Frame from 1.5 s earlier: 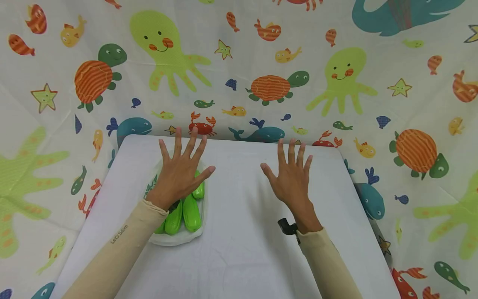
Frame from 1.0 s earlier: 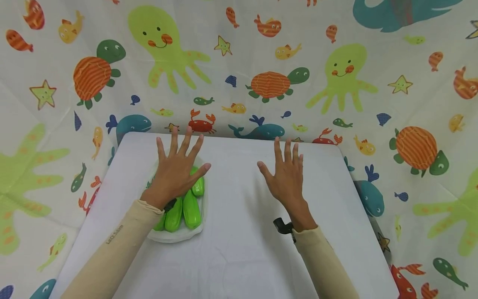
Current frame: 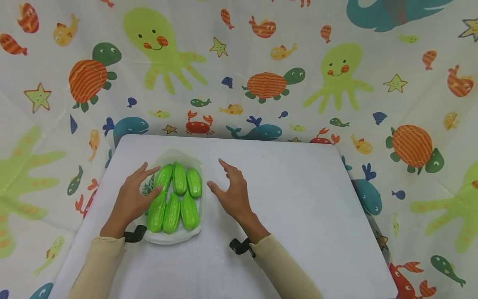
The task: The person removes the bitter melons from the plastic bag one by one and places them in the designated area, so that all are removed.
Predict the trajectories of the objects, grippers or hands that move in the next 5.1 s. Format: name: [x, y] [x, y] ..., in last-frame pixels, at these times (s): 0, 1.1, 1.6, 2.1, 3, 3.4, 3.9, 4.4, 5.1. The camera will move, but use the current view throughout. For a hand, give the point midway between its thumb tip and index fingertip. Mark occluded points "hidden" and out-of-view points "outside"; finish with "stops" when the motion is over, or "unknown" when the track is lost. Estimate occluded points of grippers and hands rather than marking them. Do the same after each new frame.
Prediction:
green bitter melon: [194, 183] hidden [193, 182] [193, 182] [196, 176] [206, 169] [225, 170] [228, 174] [229, 176]
left hand: [154, 178] [142, 191] [141, 194] stops

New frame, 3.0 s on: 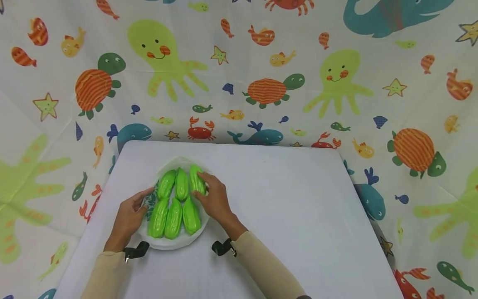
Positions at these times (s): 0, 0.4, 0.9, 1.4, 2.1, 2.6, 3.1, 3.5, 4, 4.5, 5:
green bitter melon: [197, 180] [207, 174] [226, 174] [229, 178] stops
right hand: [190, 182] [202, 176] [221, 175] [226, 178] [226, 179] [229, 179] [218, 183] [195, 201] [180, 216] [180, 220] [184, 214]

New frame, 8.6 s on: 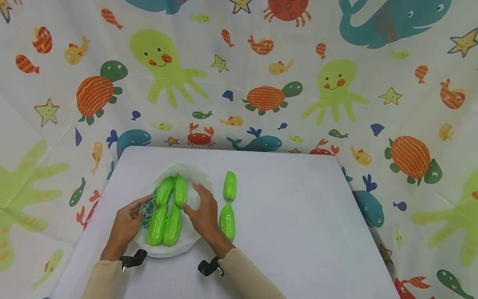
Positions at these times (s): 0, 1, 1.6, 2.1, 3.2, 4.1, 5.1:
green bitter melon: [180, 191] [179, 190] [181, 188] [184, 188] [215, 179] [242, 178] [252, 183]
right hand: [183, 194] [172, 189] [174, 188] [178, 188] [210, 179] [238, 176] [248, 182]

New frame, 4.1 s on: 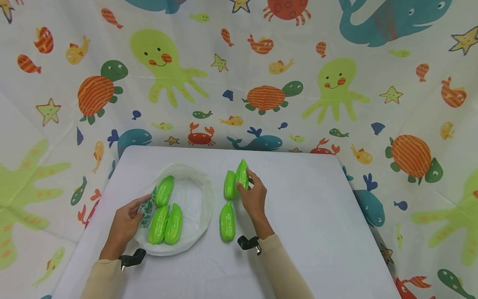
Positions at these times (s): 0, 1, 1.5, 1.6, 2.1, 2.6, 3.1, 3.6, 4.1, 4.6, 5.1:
green bitter melon: [242, 177] [253, 183] stops
right hand: [238, 176] [249, 181] [251, 181] [252, 181] [243, 175] [210, 176] [181, 183] [161, 190] stops

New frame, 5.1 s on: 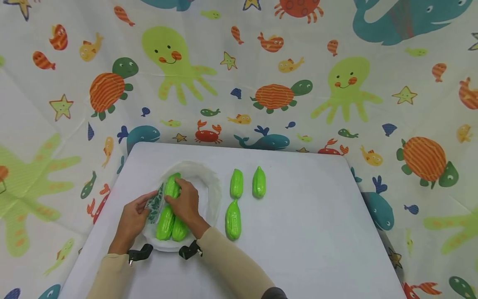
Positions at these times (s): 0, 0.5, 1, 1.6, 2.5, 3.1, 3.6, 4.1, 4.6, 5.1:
green bitter melon: [172, 188] [172, 198] [173, 199] [185, 196] [240, 208] [257, 217] stops
right hand: [165, 187] [167, 195] [166, 201] [180, 201] [236, 214] [253, 223] [255, 225] [254, 219] [227, 214] [187, 214]

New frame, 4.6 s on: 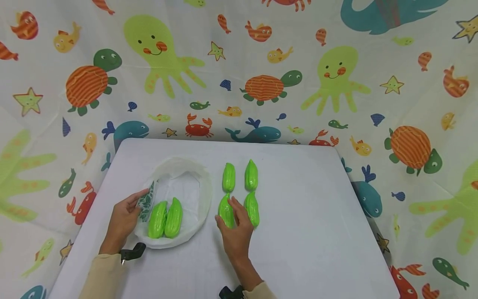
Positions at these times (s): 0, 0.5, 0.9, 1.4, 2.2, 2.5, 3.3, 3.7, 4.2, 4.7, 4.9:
green bitter melon: [173, 218] [173, 218] [173, 218] [176, 215] [191, 193] [203, 185] [250, 167] [267, 167] [273, 172] stops
right hand: [218, 209] [177, 210] [162, 217] [165, 218] [183, 196] [196, 187] [244, 169] [262, 167] [269, 172] stops

